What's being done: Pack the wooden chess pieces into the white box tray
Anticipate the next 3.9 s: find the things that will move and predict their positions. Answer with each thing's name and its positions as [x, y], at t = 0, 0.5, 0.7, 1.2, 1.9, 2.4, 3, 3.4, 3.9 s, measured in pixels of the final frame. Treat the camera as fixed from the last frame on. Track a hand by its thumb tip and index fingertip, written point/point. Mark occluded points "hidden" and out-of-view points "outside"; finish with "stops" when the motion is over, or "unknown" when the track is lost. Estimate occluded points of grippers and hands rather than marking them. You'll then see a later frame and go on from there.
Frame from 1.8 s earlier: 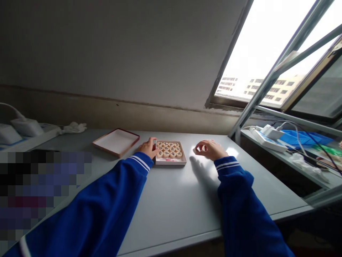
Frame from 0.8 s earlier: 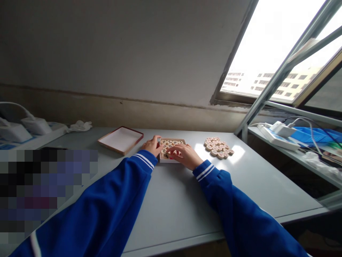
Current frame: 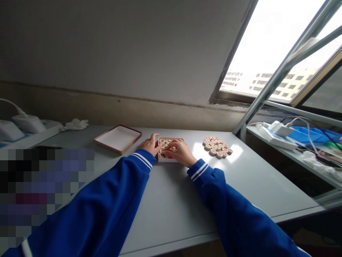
round wooden chess piece: hidden hidden hidden [205, 143] [184, 145] [172, 153] [169, 153] [168, 155] [168, 156]
right hand: [163, 151]/[165, 151] [162, 152]/[166, 151] [165, 149]/[171, 156] [203, 142]/[204, 142] [184, 150]/[183, 145] [174, 156]/[171, 152] [172, 155]/[169, 151] [172, 157]/[170, 153] [209, 150]/[209, 146]

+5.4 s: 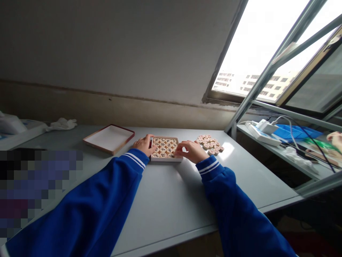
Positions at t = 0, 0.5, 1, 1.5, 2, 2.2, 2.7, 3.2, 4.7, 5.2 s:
round wooden chess piece: hidden hidden [199, 143] [183, 145] [177, 152] [181, 161] stops
round wooden chess piece: hidden hidden hidden hidden hidden hidden [208, 151] [159, 142] stops
left hand: [154, 145]/[152, 137] [154, 145]/[152, 137] [155, 145]/[152, 137] [155, 145]/[152, 137] [155, 143]/[152, 136] [154, 142]/[151, 132] [155, 141]/[153, 133] [158, 144]/[157, 139] [157, 145]/[156, 137] [158, 147]/[161, 142]
right hand: [174, 153]/[177, 153] [177, 149]/[178, 150] [200, 144]/[199, 141] [183, 149]/[183, 144] [178, 156]/[176, 152] [188, 146]/[185, 143] [208, 152]/[206, 149] [160, 145]/[158, 141] [168, 143]/[166, 140] [173, 140]/[168, 137]

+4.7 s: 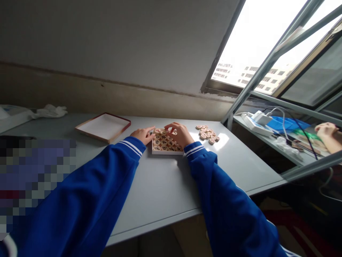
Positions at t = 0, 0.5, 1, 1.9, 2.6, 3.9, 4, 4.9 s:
round wooden chess piece: hidden hidden hidden hidden [198, 132] [171, 130] stops
left hand: [154, 134]/[154, 127] [155, 136]/[159, 131] [151, 131]/[153, 131] [151, 134]/[153, 135] [154, 136]/[158, 135] [154, 133]/[152, 123] [154, 133]/[151, 124] [154, 134]/[156, 127]
right hand: [166, 132]/[164, 129] [171, 129]/[166, 126] [170, 130]/[166, 126] [175, 126]/[168, 124] [200, 132]/[197, 130] [171, 132]/[169, 128] [171, 133]/[169, 129] [203, 140]/[201, 135]

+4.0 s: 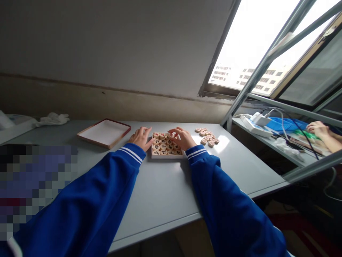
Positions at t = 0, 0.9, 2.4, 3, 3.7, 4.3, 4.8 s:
round wooden chess piece: hidden [202, 141] [175, 136] stops
round wooden chess piece: hidden hidden hidden hidden [195, 137] [155, 136] [157, 140]
right hand: [170, 137]/[168, 133] [202, 143]/[200, 138] [176, 136]/[173, 135] [191, 131]/[188, 129] [193, 136]/[193, 136] [159, 140]/[157, 133] [199, 135]/[200, 129]

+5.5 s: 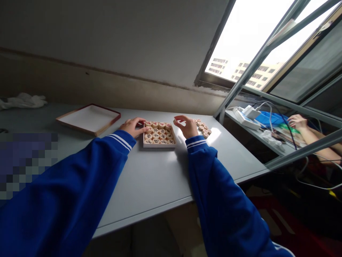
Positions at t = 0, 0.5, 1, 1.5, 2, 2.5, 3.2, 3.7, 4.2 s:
round wooden chess piece: [176, 122] [156, 129] stops
round wooden chess piece: hidden hidden hidden [187, 126] [171, 126] [163, 129] stops
round wooden chess piece: hidden hidden hidden hidden hidden hidden [191, 125] [172, 129] [170, 129]
right hand: [175, 122]/[173, 119] [158, 130]/[155, 125] [169, 124]/[165, 122] [186, 124]/[187, 124] [170, 126]/[172, 124] [169, 127]/[170, 122] [192, 124]/[191, 122] [171, 131]/[171, 126] [170, 133]/[170, 127]

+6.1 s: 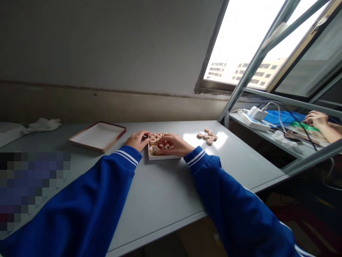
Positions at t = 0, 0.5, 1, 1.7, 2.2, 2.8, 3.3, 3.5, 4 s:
round wooden chess piece: [156, 148] [150, 143] stops
round wooden chess piece: hidden hidden [195, 136] [164, 144] [163, 145] [162, 139] stops
round wooden chess piece: hidden hidden hidden hidden hidden [201, 141] [170, 137] stops
left hand: [148, 138]/[150, 133] [146, 138]/[149, 133] [146, 137]/[144, 142] [150, 142]/[148, 150] [150, 143]/[148, 152] [152, 137]/[149, 144] stops
right hand: [159, 150]/[158, 144] [163, 141]/[161, 135] [195, 135]/[193, 135] [163, 147]/[159, 143] [165, 147]/[165, 140] [200, 139]/[200, 138] [168, 139]/[168, 135] stops

